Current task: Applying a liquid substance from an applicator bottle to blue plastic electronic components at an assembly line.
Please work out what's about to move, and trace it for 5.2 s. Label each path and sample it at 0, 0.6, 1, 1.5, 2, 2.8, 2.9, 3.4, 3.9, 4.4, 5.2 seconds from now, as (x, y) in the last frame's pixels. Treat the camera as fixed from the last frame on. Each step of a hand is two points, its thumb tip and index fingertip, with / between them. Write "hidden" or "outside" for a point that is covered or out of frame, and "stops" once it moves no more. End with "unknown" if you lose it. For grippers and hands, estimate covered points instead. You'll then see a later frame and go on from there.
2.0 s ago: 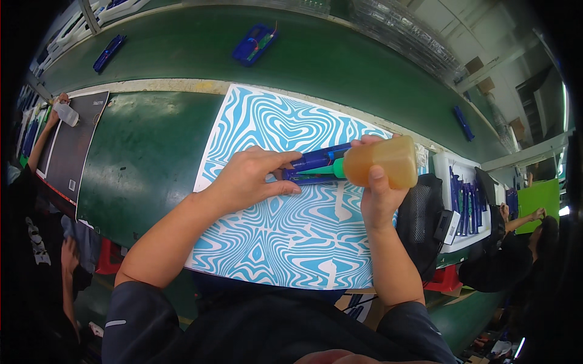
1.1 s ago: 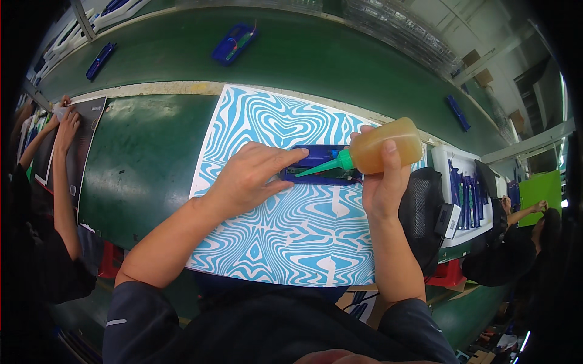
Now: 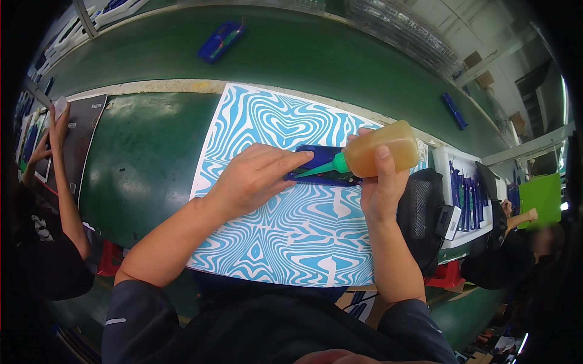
amber squeeze bottle with green nozzle: (379, 152) (399, 141) (395, 137) (395, 132) (395, 128) (368, 117) (364, 116) stops
blue plastic housing with circuit board: (322, 166) (323, 164) (318, 160) (317, 157) (309, 149) (302, 40) (303, 42) (271, 36) stops
blue plastic housing with circuit board: (454, 110) (454, 110) (454, 110) (454, 110) (454, 110) (454, 110) (454, 110) (454, 110) (446, 100) (430, 103) (412, 94)
left hand: (289, 184)/(309, 157) (285, 183)/(304, 154) (283, 179)/(299, 145) (295, 168)/(308, 153) (303, 157)/(300, 151) (311, 46)/(302, 46) (314, 45)/(304, 46) (381, 47)/(378, 43) (426, 106)/(437, 96) (407, 100)/(396, 88) (388, 90)/(391, 83)
right hand: (383, 147)/(380, 128) (419, 134)/(400, 125) (418, 129)/(397, 122) (416, 127)/(395, 118) (415, 124)/(395, 113) (384, 110)/(363, 102) (378, 108)/(358, 101) (376, 112)/(357, 105) (374, 109)/(359, 99) (371, 110)/(361, 99) (369, 111)/(360, 100)

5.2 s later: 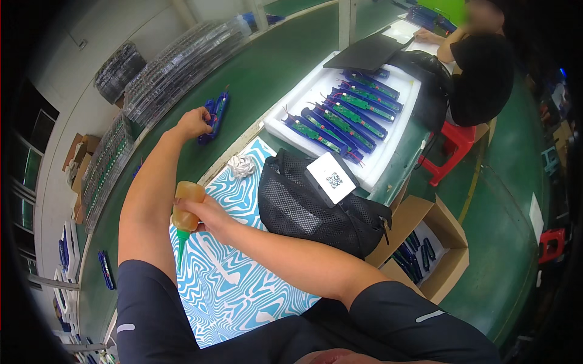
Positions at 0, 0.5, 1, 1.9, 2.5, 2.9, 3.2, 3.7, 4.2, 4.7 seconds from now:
amber squeeze bottle with green nozzle: (188, 207) (189, 205) (187, 200) (205, 186) (194, 225) (185, 257) (187, 262) (186, 267) (194, 216) (194, 214)
blue plastic housing with circuit board: (214, 116) (218, 123) (151, 212) (203, 260) (199, 267) (197, 270) (197, 269) (196, 270) (198, 267) (201, 268)
left hand: (209, 131)/(207, 122) (198, 133)/(199, 122) (139, 236)/(135, 230) (192, 294)/(179, 284) (206, 297)/(196, 288) stops
right hand: (180, 203)/(179, 195) (181, 200)/(181, 195) (180, 191)/(177, 194) (196, 177)/(196, 172) (178, 226)/(186, 204) (176, 266)/(174, 231) (181, 275)/(175, 232) (183, 281)/(172, 238) (181, 212)/(186, 199) (183, 204)/(184, 200)

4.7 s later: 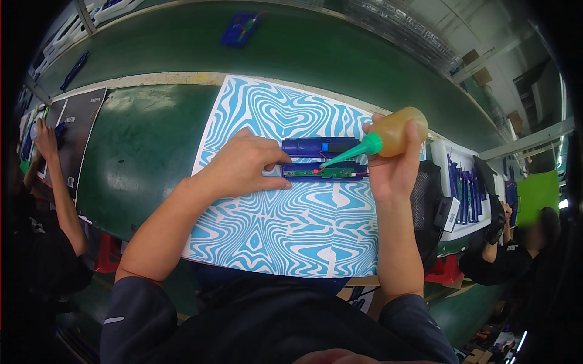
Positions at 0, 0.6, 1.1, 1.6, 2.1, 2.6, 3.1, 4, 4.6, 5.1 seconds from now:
amber squeeze bottle with green nozzle: (396, 133) (376, 140) (372, 140) (382, 137) (394, 127) (391, 123) (392, 118) (378, 109) (377, 112) (382, 120)
blue plastic housing with circuit board: (322, 159) (321, 163) (320, 162) (321, 162) (326, 163) (334, 167) (336, 156) (348, 52) (354, 60) (354, 60)
left hand: (284, 188)/(283, 165) (285, 181)/(293, 161) (286, 180)/(291, 162) (284, 178)/(290, 161) (281, 183)/(283, 160) (294, 161)/(297, 154) (300, 150)/(301, 145) (336, 51)/(329, 50) (311, 59)/(311, 60) (267, 122)/(272, 118)
right hand: (416, 124)/(395, 114) (379, 136)/(378, 118) (375, 135)/(374, 120) (390, 129)/(382, 117) (416, 120)/(395, 114) (410, 117)/(390, 110) (411, 116)/(393, 105) (396, 106)/(371, 96) (395, 108)/(371, 97) (398, 114)/(378, 106)

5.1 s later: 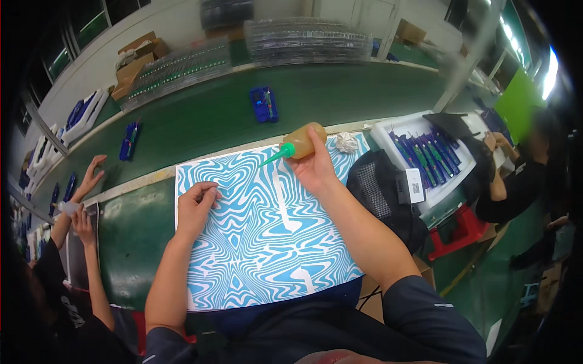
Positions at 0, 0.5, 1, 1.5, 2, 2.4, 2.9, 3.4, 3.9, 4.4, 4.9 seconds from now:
amber squeeze bottle with green nozzle: (303, 141) (294, 142) (288, 144) (290, 144) (291, 143) (292, 144) (292, 144) (292, 144) (299, 145) (299, 144) (339, 127)
left hand: (212, 191)/(216, 186) (216, 198)/(211, 203) (213, 196)/(207, 203) (218, 200)/(212, 205) (219, 201)/(213, 205) (220, 202)/(214, 205) (220, 202)/(214, 205) (221, 202)/(214, 205) (228, 203)/(220, 205) stops
right hand: (310, 128)/(297, 131) (303, 129)/(289, 132) (295, 131)/(282, 133) (297, 132)/(284, 134) (298, 132)/(286, 134) (298, 131)/(286, 134) (298, 132)/(286, 134) (298, 132)/(287, 134) (304, 134)/(294, 136) (304, 131)/(295, 135) (346, 118)/(335, 116)

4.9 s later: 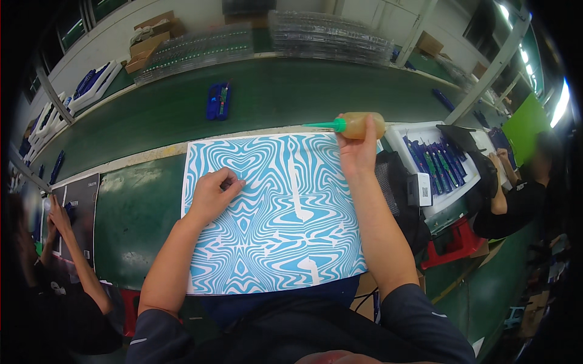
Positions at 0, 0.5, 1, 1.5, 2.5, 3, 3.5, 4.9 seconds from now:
amber squeeze bottle with green nozzle: (361, 126) (365, 128) (362, 125) (372, 128) (368, 130) (368, 129) (373, 131) (284, 164)
right hand: (370, 117)/(357, 114) (372, 117)/(365, 119) (368, 116)/(361, 117) (377, 117)/(370, 119) (372, 118)/(368, 122) (374, 118)/(369, 121) (379, 119)/(371, 123) (294, 149)/(272, 161)

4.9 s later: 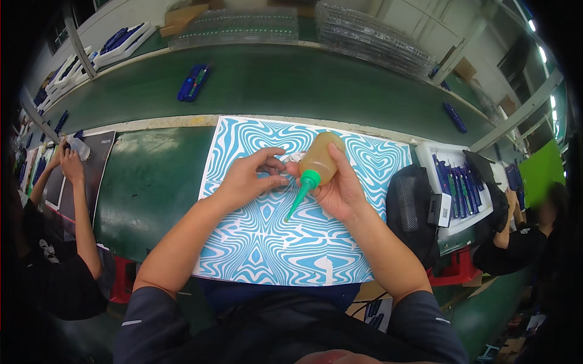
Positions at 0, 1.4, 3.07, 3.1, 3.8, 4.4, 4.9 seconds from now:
amber squeeze bottle with green nozzle: (321, 158) (356, 144) (349, 145) (348, 144) (343, 148) (344, 148) (339, 151)
crumpled white tissue: (291, 165) (288, 172) (269, 167) (269, 167) (275, 184) (276, 184) (279, 195)
left hand: (285, 184)/(284, 154) (285, 185)/(285, 161) (282, 178)/(274, 164) (282, 177)/(274, 164) (287, 192)/(283, 178) (287, 193)/(285, 179) (285, 205)/(289, 192)
right hand: (335, 145)/(308, 153) (371, 133)/(354, 131) (356, 139)/(347, 134) (356, 138)/(347, 134) (351, 138)/(338, 140) (351, 137)/(340, 140) (344, 139)/(333, 144)

